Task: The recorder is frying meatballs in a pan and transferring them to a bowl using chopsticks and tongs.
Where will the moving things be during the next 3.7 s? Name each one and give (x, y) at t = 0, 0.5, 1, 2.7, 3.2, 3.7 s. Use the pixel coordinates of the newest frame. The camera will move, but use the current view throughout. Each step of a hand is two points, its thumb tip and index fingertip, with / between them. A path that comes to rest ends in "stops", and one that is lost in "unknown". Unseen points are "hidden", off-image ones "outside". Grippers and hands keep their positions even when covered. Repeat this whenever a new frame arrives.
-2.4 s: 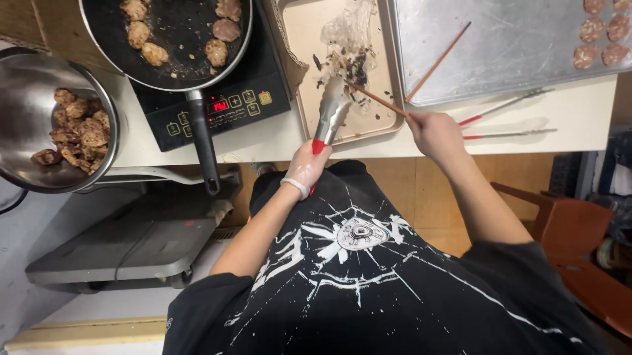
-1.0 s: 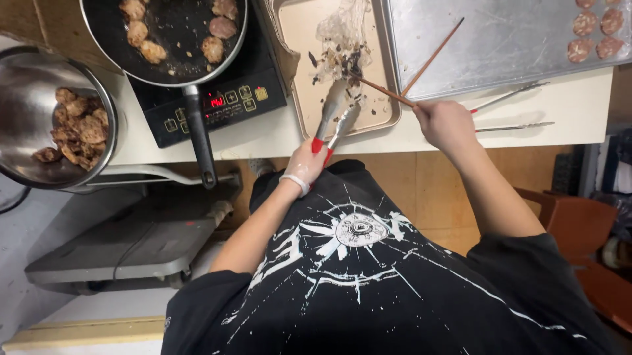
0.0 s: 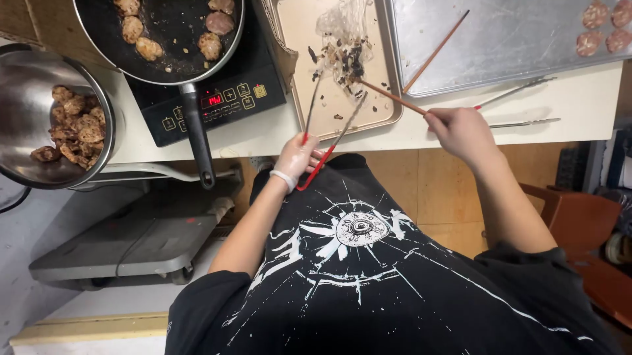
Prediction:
wide-tipped steel tongs with red handles: (322, 133) (326, 134) (329, 134) hidden (221, 2) outside
wooden chopstick: (397, 100) (380, 119) (389, 114) (250, 120) stops
left hand: (315, 137)/(319, 143) (317, 137)/(327, 147) (324, 156)/(329, 153) (127, 181)/(141, 182) (128, 190)/(143, 189) (127, 182)/(142, 182)
right hand: (428, 117)/(430, 120) (399, 131)/(396, 129) (406, 142)/(406, 135) unknown

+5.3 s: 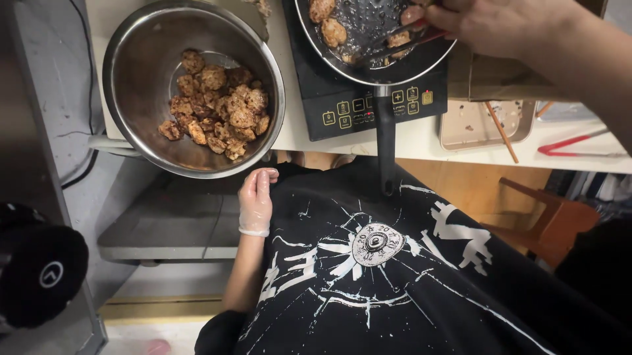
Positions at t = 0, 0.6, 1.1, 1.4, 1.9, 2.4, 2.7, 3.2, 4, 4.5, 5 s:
wide-tipped steel tongs with red handles: (415, 35) (402, 19) (398, 5) (403, 22) (621, 25) (475, 115) (467, 112) (535, 100) (319, 34) (337, 25) (352, 43)
browned meatball: (399, 42) (399, 42) (399, 42) (399, 42) (399, 42) (399, 42) (399, 42) (399, 42) (399, 42) (399, 42) (302, 60)
left hand: (264, 171)/(274, 172) (266, 173)/(276, 173) (265, 175)/(276, 173) (268, 171)/(279, 169) (277, 165)/(287, 167) (297, 181)/(303, 182) (301, 185)/(309, 187) (290, 190)/(296, 189) (248, 227)/(259, 229) (248, 219)/(258, 222) (247, 217)/(257, 219)
right hand: (473, 27)/(437, 5) (427, 24)/outside outside (433, 20)/(407, 2) (616, 49)/(629, 17) (472, 137)/(492, 115) (467, 137)/(484, 121) (522, 135)/(541, 107) (343, 48)/(333, 11) (361, 38)/(359, 7) (370, 59)/(373, 28)

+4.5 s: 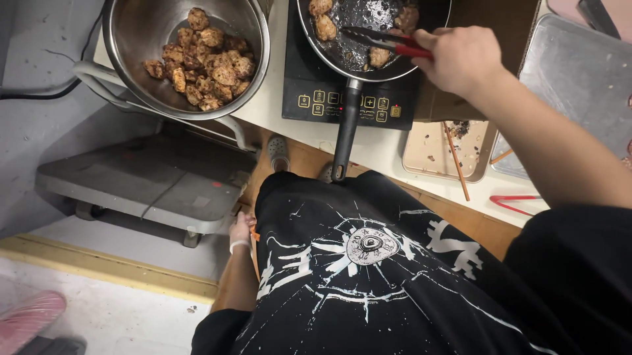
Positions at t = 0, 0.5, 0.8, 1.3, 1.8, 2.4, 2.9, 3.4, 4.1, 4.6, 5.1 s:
wide-tipped steel tongs with red handles: (398, 45) (404, 64) (400, 67) (410, 71) (580, 86) (456, 171) (510, 172) (536, 159) (463, 167) (497, 178) (410, 90)
left hand: (242, 211)/(251, 217) (241, 209)/(251, 214) (242, 209)/(253, 213) (242, 207)/(252, 211) (234, 203)/(245, 208) (244, 195)/(254, 201) (248, 182)/(255, 189) (230, 191)/(237, 198) (233, 192)/(242, 199) (233, 199)/(241, 205) (226, 190)/(234, 196)
right hand: (416, 61)/(420, 36) (416, 81)/(424, 57) (413, 84)/(422, 59) (422, 88)/(426, 66) (568, 129)/(585, 104) (453, 188)/(464, 179) (496, 200)/(516, 182) (513, 186)/(539, 173) (454, 187)/(474, 172) (481, 205)/(511, 190) (442, 108)/(431, 74)

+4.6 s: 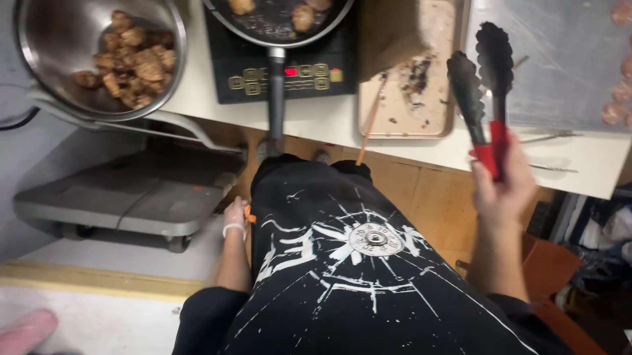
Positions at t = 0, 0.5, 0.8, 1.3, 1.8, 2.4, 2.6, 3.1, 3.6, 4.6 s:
wide-tipped steel tongs with red handles: (488, 123) (372, 42) (377, 40) (378, 33) (455, 132) (457, 144) (460, 148) (468, 151) (468, 148) (404, 128)
wooden chopstick: (371, 119) (371, 119) (371, 119) (371, 119) (371, 119) (394, 118) (394, 114) (395, 113) (423, 116) (423, 116)
wooden chopstick: (517, 64) (517, 64) (517, 64) (517, 64) (517, 64) (517, 64) (517, 64) (517, 64) (517, 64) (520, 92)
left hand: (239, 196)/(248, 201) (230, 188)/(240, 193) (230, 195)/(240, 200) (226, 189)/(236, 195) (282, 190)/(278, 191) (404, 146)/(402, 162) (405, 149)/(405, 156) (413, 138)/(416, 152) (412, 147)/(416, 155) (402, 148)/(403, 150)
right hand: (474, 158)/(505, 134) (409, 54)/(390, 18) (414, 38)/(391, 18) (413, 42)/(401, 17) (462, 156)/(456, 166) (472, 160)/(455, 172) (480, 160)/(451, 165) (490, 157)/(455, 165) (488, 157)/(455, 169) (497, 121)/(492, 122)

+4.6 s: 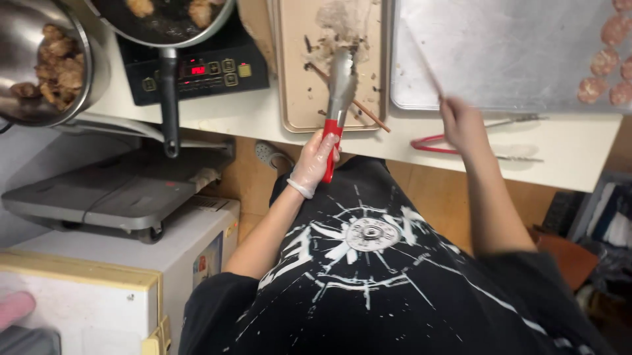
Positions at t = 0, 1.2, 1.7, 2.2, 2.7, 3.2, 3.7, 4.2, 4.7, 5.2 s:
wide-tipped steel tongs with red handles: (336, 115) (335, 116) (333, 121) (336, 122) (326, 119) (327, 120) (321, 115) (329, 118) (327, 118) (333, 114)
wooden chopstick: (349, 98) (349, 98) (349, 98) (349, 98) (349, 98) (349, 98) (349, 98) (364, 93) (473, 58) (508, 55)
wooden chopstick: (427, 67) (388, 95) (391, 77) (392, 96) (374, 110) (397, 81) (435, 71) (461, 69) (472, 55) (513, 58)
left hand: (333, 135)/(339, 138) (334, 137)/(331, 135) (332, 142)/(334, 144) (334, 146)/(336, 147) (328, 138)/(329, 148) (330, 145)/(329, 154) (328, 139)/(332, 142) (337, 147)/(340, 149) (337, 138)/(333, 142) (343, 134)/(336, 131)
right hand: (440, 103)/(439, 105) (419, 118)/(415, 115) (411, 109)/(408, 107) (405, 107)/(403, 104) (401, 125)/(396, 120) (418, 103)/(414, 104) (436, 106)/(447, 92) (380, 110)/(381, 107) (479, 89)/(485, 87) (493, 101)/(494, 97)

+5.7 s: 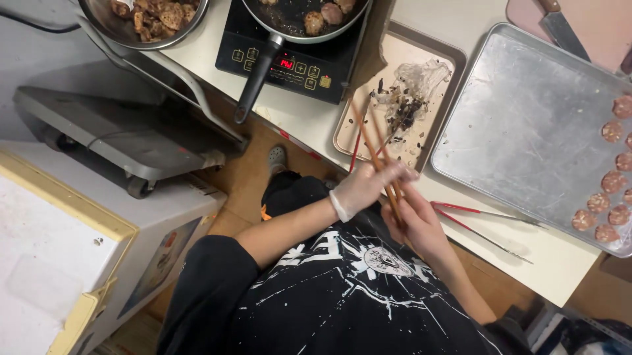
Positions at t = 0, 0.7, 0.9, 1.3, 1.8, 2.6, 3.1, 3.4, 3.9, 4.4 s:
wooden chopstick: (376, 163) outside outside outside outside (308, 9) (289, 10) outside outside outside
wooden chopstick: (387, 163) (407, 34) (365, 24) (349, 37) (329, 55) (370, 54) (346, 55) (353, 35) outside outside
browned meatball: (314, 22) (314, 22) (314, 22) (314, 22) (314, 22) (306, 30) (299, 18) (301, 15) (295, 13) (295, 13)
left hand: (401, 168)/(413, 175) (190, 81)/(215, 91) (157, 84)/(176, 91) (175, 108)/(187, 116) (181, 116)/(191, 126) (188, 134)/(197, 144) (187, 135)/(197, 145) (186, 137)/(195, 146) (186, 142)/(196, 151) (190, 145)/(201, 153)
right hand: (399, 195)/(383, 198) (410, 16)/(415, 37) outside/(372, 25) (346, 28)/(343, 34) (325, 49)/(324, 50) (380, 38)/(371, 51) (350, 45)/(346, 52) (356, 28)/(354, 32) outside outside

